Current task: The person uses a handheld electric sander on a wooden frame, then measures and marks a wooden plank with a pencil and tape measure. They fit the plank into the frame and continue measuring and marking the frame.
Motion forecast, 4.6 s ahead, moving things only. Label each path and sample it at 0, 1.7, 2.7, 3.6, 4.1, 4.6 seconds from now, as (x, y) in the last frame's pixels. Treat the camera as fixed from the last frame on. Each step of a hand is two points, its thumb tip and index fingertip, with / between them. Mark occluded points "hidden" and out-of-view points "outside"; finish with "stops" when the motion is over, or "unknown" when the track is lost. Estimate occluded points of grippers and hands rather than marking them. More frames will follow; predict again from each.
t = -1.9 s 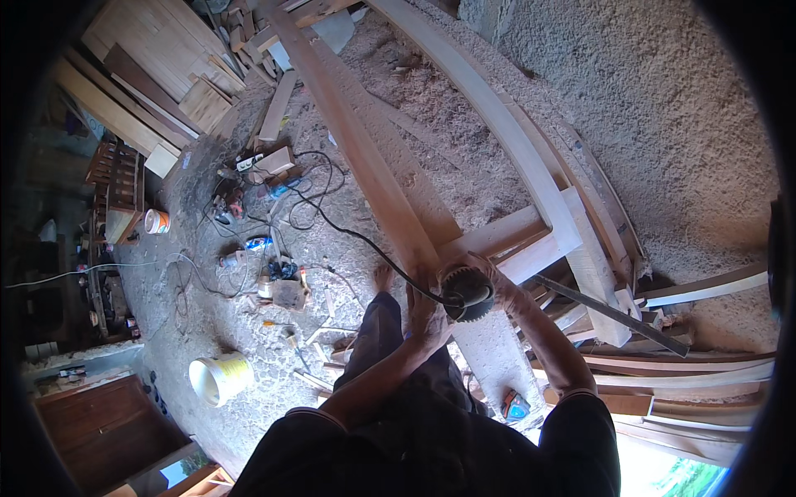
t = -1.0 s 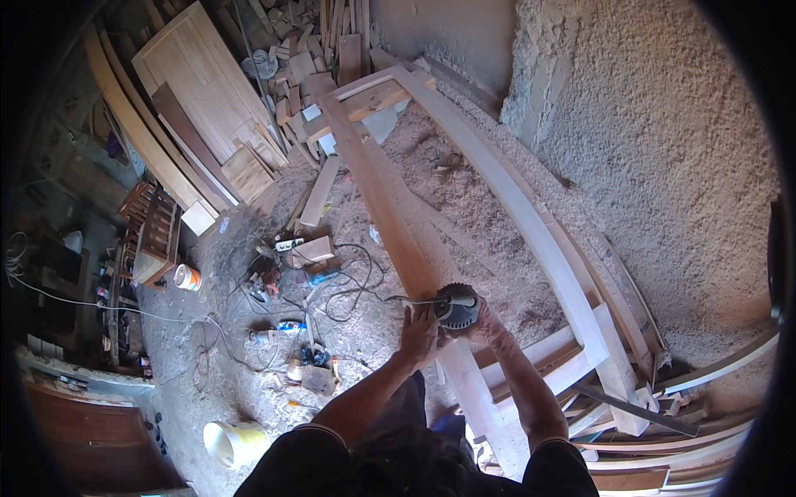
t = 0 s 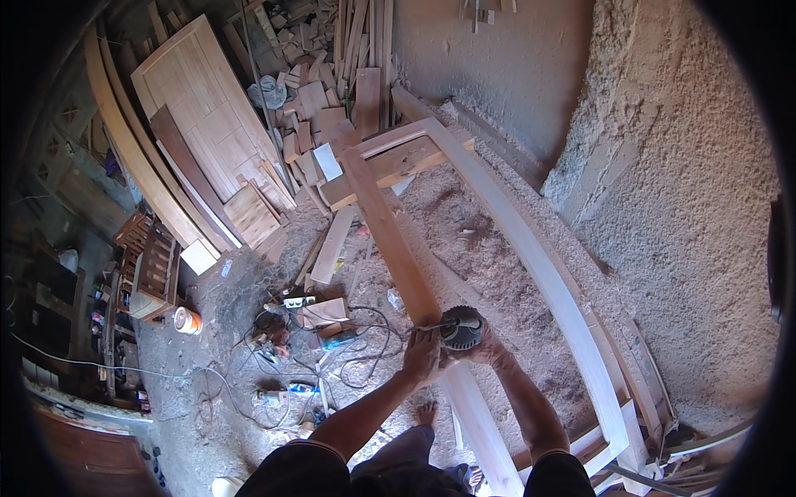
handheld electric router with red band and black cord: (461, 329) (392, 392) (326, 283) (261, 256) (263, 249) (266, 255)
left hand: (450, 355)/(441, 327) (281, 356)/(294, 345) (160, 265)/(168, 267) (143, 260)/(154, 261) (157, 244)/(165, 245) (165, 246)/(175, 246)
right hand: (448, 357)/(447, 317) (425, 411)/(413, 381) (344, 317)/(338, 283) (275, 288)/(273, 261) (275, 281)/(275, 258) (277, 287)/(279, 264)

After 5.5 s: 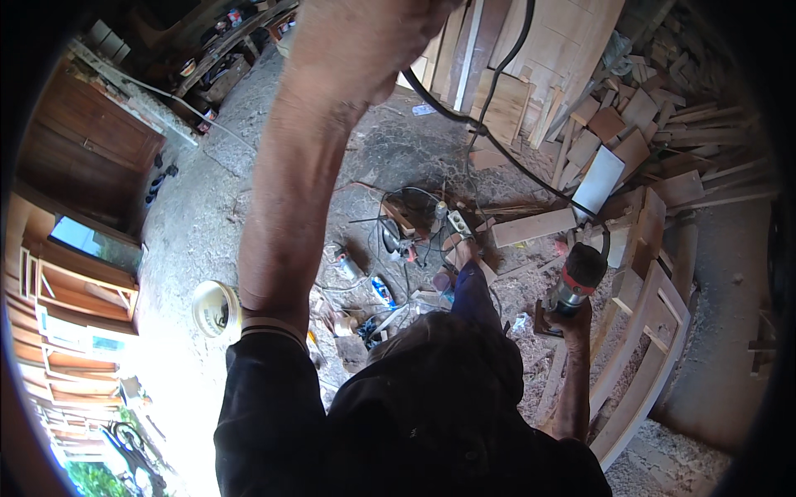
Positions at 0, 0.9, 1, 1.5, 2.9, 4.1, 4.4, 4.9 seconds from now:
handheld electric router with red band and black cord: (576, 283) (424, 235) (401, 246) (384, 277) stops
left hand: outside (176, 113)/(187, 106) (230, 202)/(224, 197) (453, 365)/(439, 362) (432, 354)/(428, 353) (424, 448)/(429, 442) (420, 474)/(420, 472) outside
right hand: (545, 317)/(560, 287) (436, 274)/(428, 255) (423, 281)/(417, 263) (388, 293)/(392, 290) (419, 305)/(415, 285) (439, 324)/(431, 312) (429, 324)/(420, 313) (404, 391)/(396, 376)

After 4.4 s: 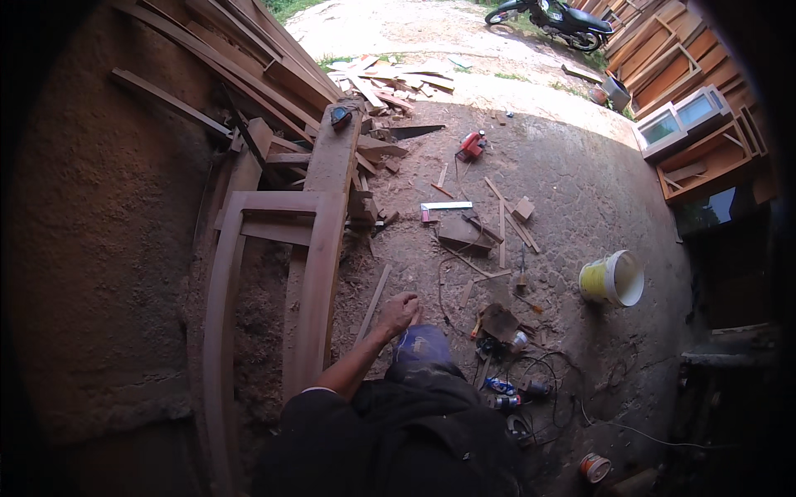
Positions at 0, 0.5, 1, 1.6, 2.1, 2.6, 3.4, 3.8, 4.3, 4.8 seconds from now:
long flat greyish wood strip: (373, 304) (373, 304) (373, 304) (373, 304) (365, 309) (353, 328) (371, 312) stops
left hand: (415, 301)/(411, 296) (333, 281)/(310, 252) (337, 260)/(308, 233) (377, 320)/(373, 318) (369, 316)/(363, 315) (363, 316)/(359, 321) (402, 316)/(394, 314) (422, 314)/(418, 309) (428, 296)/(425, 294) (439, 299)/(436, 296)
right hand: (482, 428)/(488, 423) (481, 378)/(487, 375) (469, 382)/(472, 381) (443, 363)/(447, 349) (464, 349)/(465, 338) (454, 350)/(455, 340) (442, 345)/(445, 338) (442, 329)/(445, 327) (494, 288)/(498, 289) (492, 273)/(498, 268)

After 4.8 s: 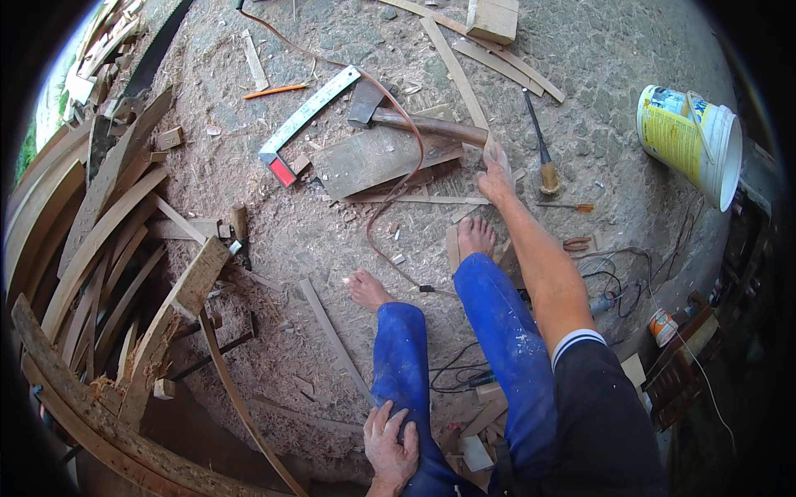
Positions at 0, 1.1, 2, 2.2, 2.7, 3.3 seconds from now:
thin pale wood strip: (460, 83) (561, 158) (533, 130) (536, 129) (469, 183) (442, 105)
left hand: (411, 426)/(404, 412) (421, 419)/(416, 408) (436, 415)/(429, 405) (437, 416)/(431, 406) (435, 416)/(430, 405) (423, 417)/(419, 406)
right hand: (481, 172)/(486, 151) (529, 262)/(542, 239) (523, 232)/(536, 205) (515, 233)/(531, 204) (487, 253)/(505, 217) (449, 373)/(442, 343)

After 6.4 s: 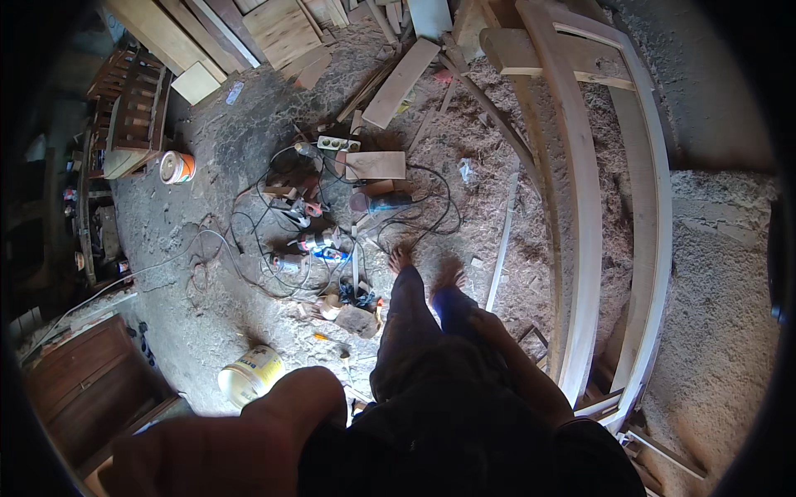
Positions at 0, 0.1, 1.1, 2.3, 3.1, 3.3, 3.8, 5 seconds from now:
narrow light wood slat: (498, 358) (498, 358) (498, 358) (498, 358) (498, 358) (498, 358) (498, 360) (455, 379)
right hand: (468, 319)/(469, 308) (474, 315)/(476, 304) (427, 364)/(427, 361) (408, 375)/(403, 369) (435, 404)/(431, 396) (454, 388)/(450, 382) (497, 342)/(496, 339) (449, 358)/(450, 357)

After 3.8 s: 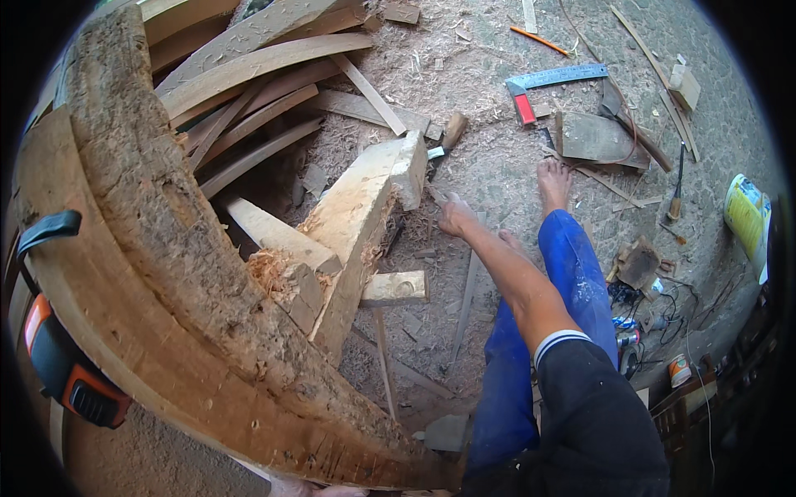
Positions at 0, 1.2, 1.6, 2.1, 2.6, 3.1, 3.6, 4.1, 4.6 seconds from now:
narrow light wood slat: (435, 194) (551, 191) (564, 200) (560, 162) (542, 428) hidden (718, 335) hidden hidden
left hand: (348, 477)/(278, 433) (334, 455)/(264, 401) (341, 485)/(299, 434) (339, 485)/(298, 440) (369, 439)/(251, 377) (373, 403)/(256, 339) (364, 402)/(253, 339) (330, 354)/(247, 300) (322, 356)/(243, 300)
right hand: (442, 217)/(439, 204) (544, 222)/(538, 207) (547, 194)/(547, 177) (514, 189)/(509, 174) (584, 261)/(594, 193) (735, 347)/(737, 339) (665, 313)/(664, 297) (637, 341)/(640, 325) (622, 344)/(623, 333)

